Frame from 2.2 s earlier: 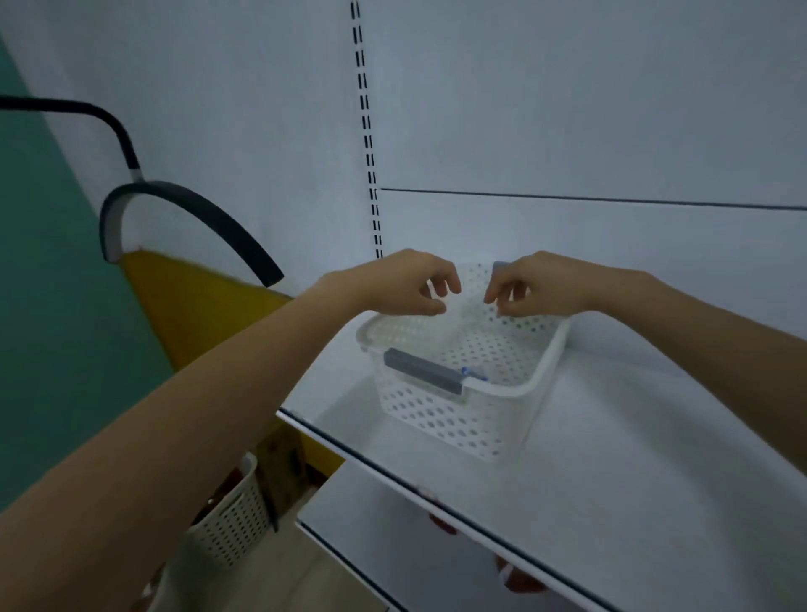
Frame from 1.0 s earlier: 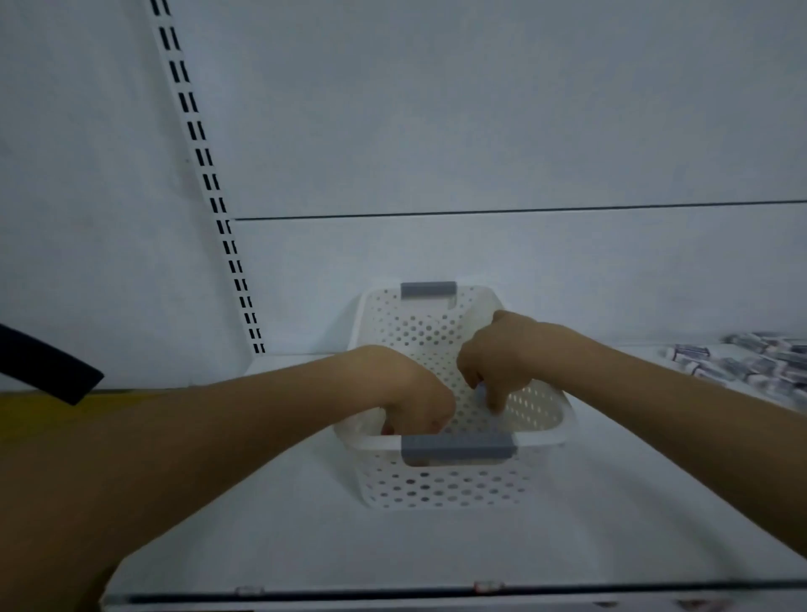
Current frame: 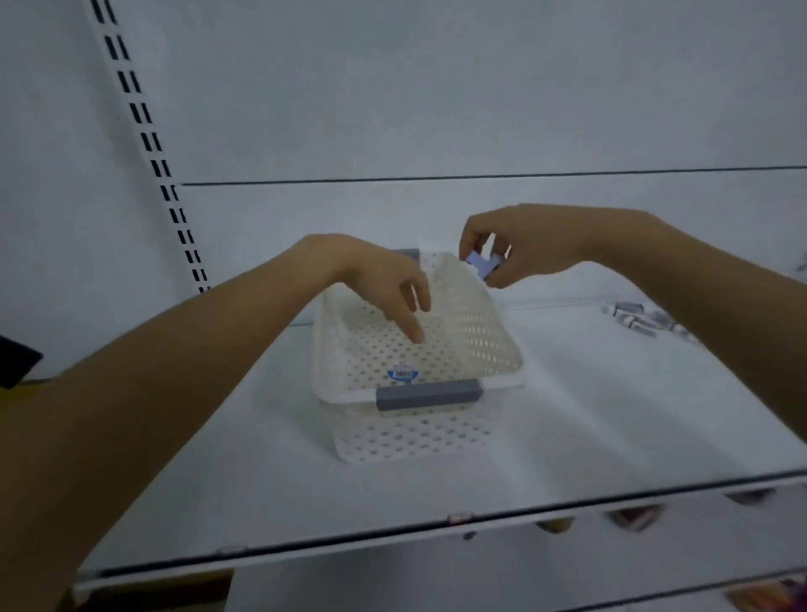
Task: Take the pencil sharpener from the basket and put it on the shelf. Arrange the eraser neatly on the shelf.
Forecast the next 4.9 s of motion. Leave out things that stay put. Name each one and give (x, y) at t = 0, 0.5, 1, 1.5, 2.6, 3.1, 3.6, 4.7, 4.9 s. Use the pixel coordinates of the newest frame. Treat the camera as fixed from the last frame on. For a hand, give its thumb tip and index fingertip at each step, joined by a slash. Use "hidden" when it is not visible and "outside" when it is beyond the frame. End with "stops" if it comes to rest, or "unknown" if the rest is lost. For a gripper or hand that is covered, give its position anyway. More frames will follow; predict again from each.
blue pencil sharpener: (483, 264) (646, 285) outside outside hidden hidden hidden hidden hidden
left hand: (429, 336)/(428, 311) (603, 246)/(578, 229) outside outside outside outside outside (612, 311)/(616, 302) (618, 312)/(608, 299)
right hand: (482, 282)/(459, 260) (640, 298)/(616, 277) outside outside outside outside outside (638, 307)/(625, 305) (643, 306)/(626, 298)

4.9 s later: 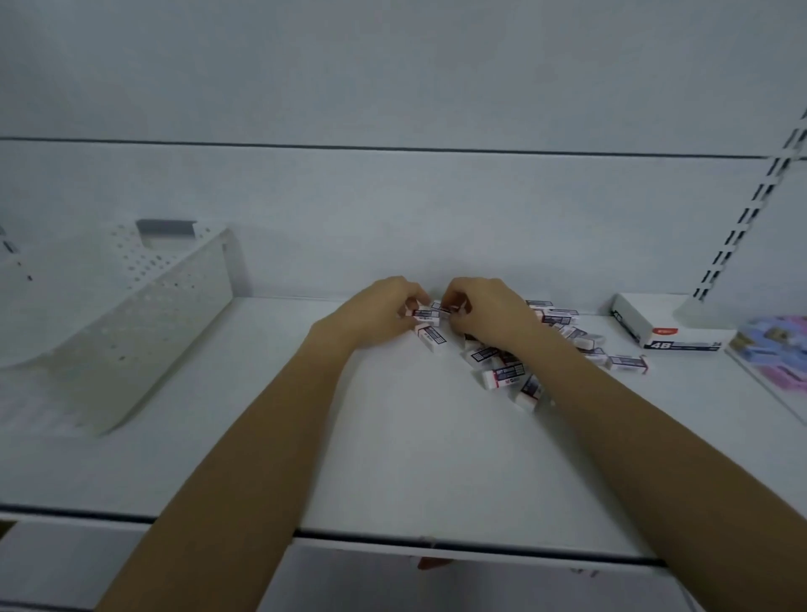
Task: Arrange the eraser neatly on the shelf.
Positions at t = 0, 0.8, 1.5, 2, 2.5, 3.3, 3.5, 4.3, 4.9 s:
white eraser in printed sleeve: (415, 307) (537, 253) (650, 310) hidden hidden hidden hidden hidden hidden
white eraser in printed sleeve: (434, 313) (613, 274) (680, 319) (673, 319) (682, 315) (709, 318) (716, 319) hidden hidden
white eraser in printed sleeve: hidden hidden hidden hidden hidden (564, 313) (581, 309) (654, 291) (663, 297)
white eraser in printed sleeve: (627, 363) (627, 363) (627, 363) (627, 363) (627, 363) (627, 363) (628, 364) (687, 305) (695, 305)
left hand: (422, 317)/(427, 301) (547, 263)/(543, 245) (651, 310)/(649, 306) (661, 302)/(633, 314) (664, 308)/(635, 326) (554, 302)/(557, 296) (593, 321)/(595, 320) (667, 291)/(668, 273) (671, 306)/(679, 296)
right hand: (453, 314)/(443, 302) (614, 283)/(603, 273) (683, 314)/(661, 324) (687, 306)/(670, 324) (702, 312)/(654, 314) (661, 348)/(632, 341) (650, 372)/(623, 364) (703, 310)/(686, 299) (709, 307)/(693, 293)

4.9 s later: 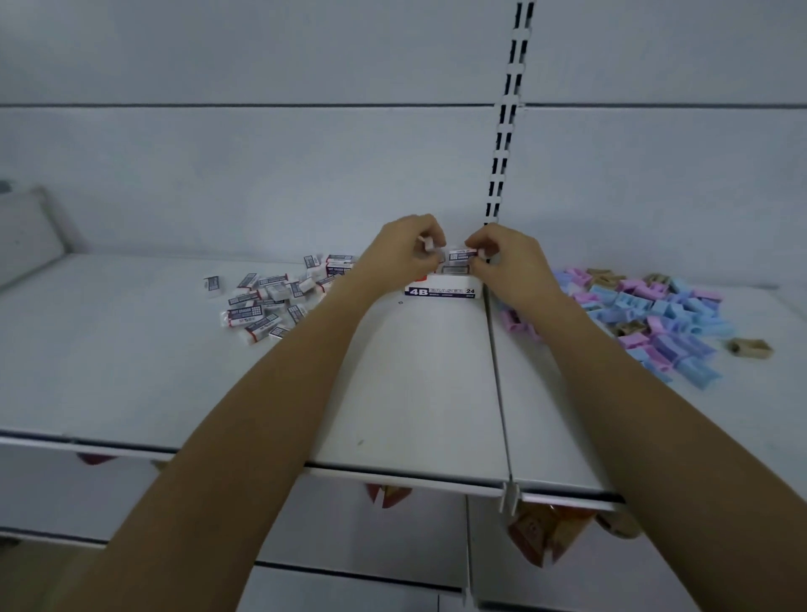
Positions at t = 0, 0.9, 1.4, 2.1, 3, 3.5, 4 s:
white eraser in printed sleeve: (462, 255) (448, 266) (448, 267) hidden (443, 267) (443, 267) hidden
white eraser in printed sleeve: (338, 302) (338, 302) (338, 302) (338, 302) (343, 306) (357, 306) (434, 244)
left hand: (433, 255)/(442, 246) (433, 254)/(402, 283) (430, 261)/(420, 285) (343, 244)/(348, 246) (339, 242)/(340, 241) (347, 242)/(359, 214) (358, 238)/(365, 221)
right hand: (474, 257)/(467, 244) (455, 241)/(480, 279) (454, 245)/(461, 272) (413, 253)/(415, 259) (346, 316)/(360, 319) (351, 312)/(361, 304) (434, 258)/(419, 220)

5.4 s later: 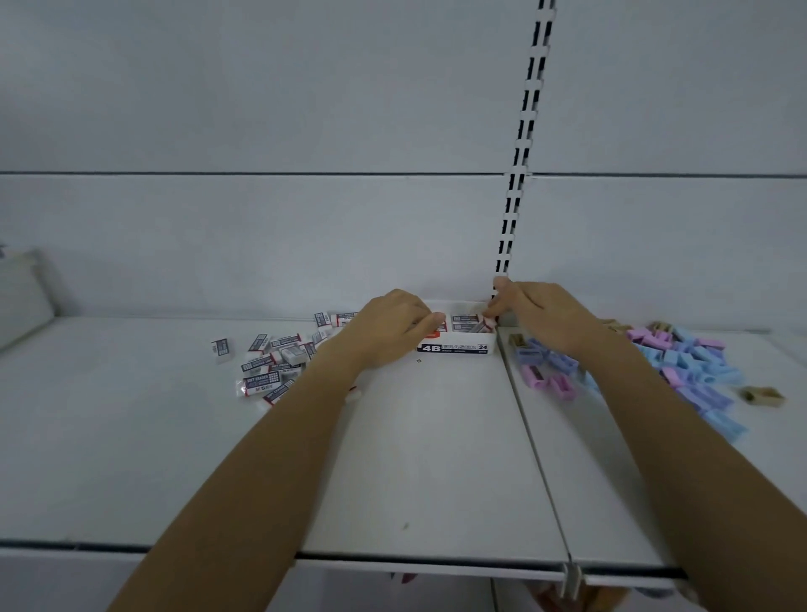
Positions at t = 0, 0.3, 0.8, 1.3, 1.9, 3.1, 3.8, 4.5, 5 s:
white eraser in printed sleeve: hidden hidden hidden hidden (345, 317) (432, 319) (422, 328) (420, 330) hidden
white eraser in printed sleeve: (362, 346) (362, 346) (362, 346) (362, 346) (365, 351) (466, 321) (475, 315) (462, 324) (456, 324)
left hand: (438, 312)/(424, 336) (440, 313)/(423, 338) (452, 314)/(414, 343) (369, 280)/(370, 292) (340, 320)/(346, 309) (429, 316)/(427, 313) (442, 324)/(422, 346) (439, 317)/(412, 342) (429, 314)/(428, 319)
right hand: (496, 277)/(480, 308) (493, 279)/(483, 312) (472, 296)/(485, 332) (434, 316)/(436, 330) (374, 362)/(363, 355) (469, 312)/(466, 306) (478, 293)/(469, 285) (476, 324)/(455, 327) (469, 329)/(448, 329)

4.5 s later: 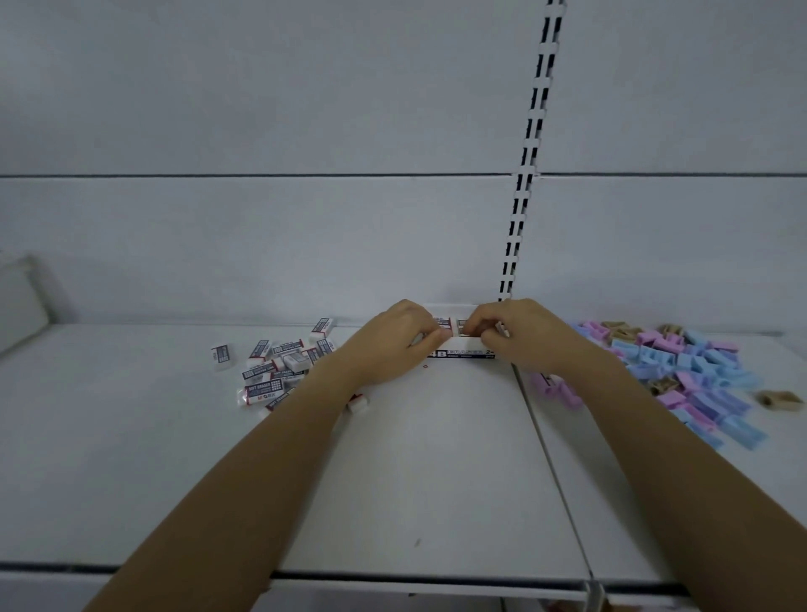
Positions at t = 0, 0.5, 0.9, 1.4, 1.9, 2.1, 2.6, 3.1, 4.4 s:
white eraser in printed sleeve: hidden hidden hidden hidden (351, 333) (358, 305) (411, 292) (444, 323) hidden
white eraser in printed sleeve: hidden hidden (372, 352) (369, 351) (381, 363) (414, 333) (472, 281) (476, 320) hidden
left hand: (446, 322)/(418, 347) (435, 319)/(434, 323) (390, 301)/(389, 311) (323, 324)/(326, 319) (350, 332)/(358, 326) (361, 293)/(364, 280) (412, 290)/(410, 281) (447, 313)/(436, 308) (364, 329)/(388, 324)
right hand: (484, 328)/(462, 332) (476, 333)/(455, 333) (458, 326)/(445, 318) (381, 349)/(357, 336) (374, 359)/(365, 350) (407, 336)/(388, 308) (478, 281)/(470, 253) (476, 314)/(476, 306) (425, 342)/(413, 337)

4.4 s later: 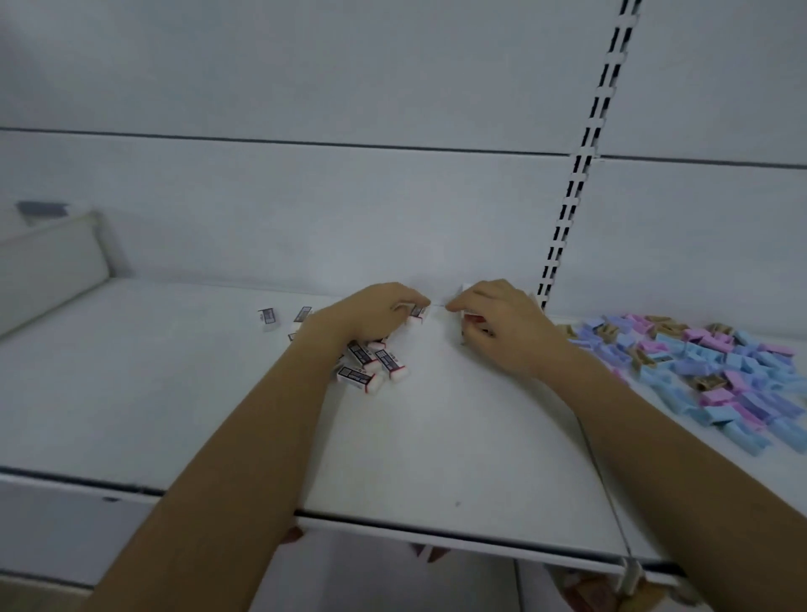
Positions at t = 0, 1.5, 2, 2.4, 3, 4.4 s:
white eraser in printed sleeve: (415, 312) (438, 292) (485, 302) (488, 307) (481, 302) hidden
white eraser in printed sleeve: (473, 319) (519, 286) (516, 301) (513, 307) (510, 304) hidden
left hand: (404, 304)/(427, 301) (437, 287)/(440, 283) (482, 299)/(481, 300) (488, 288)/(477, 300) (483, 298)/(482, 312) (360, 324)/(362, 308)
right hand: (466, 320)/(452, 315) (530, 292)/(513, 286) (532, 303)/(520, 298) (526, 302)/(509, 307) (520, 288)/(531, 321) (456, 320)/(440, 305)

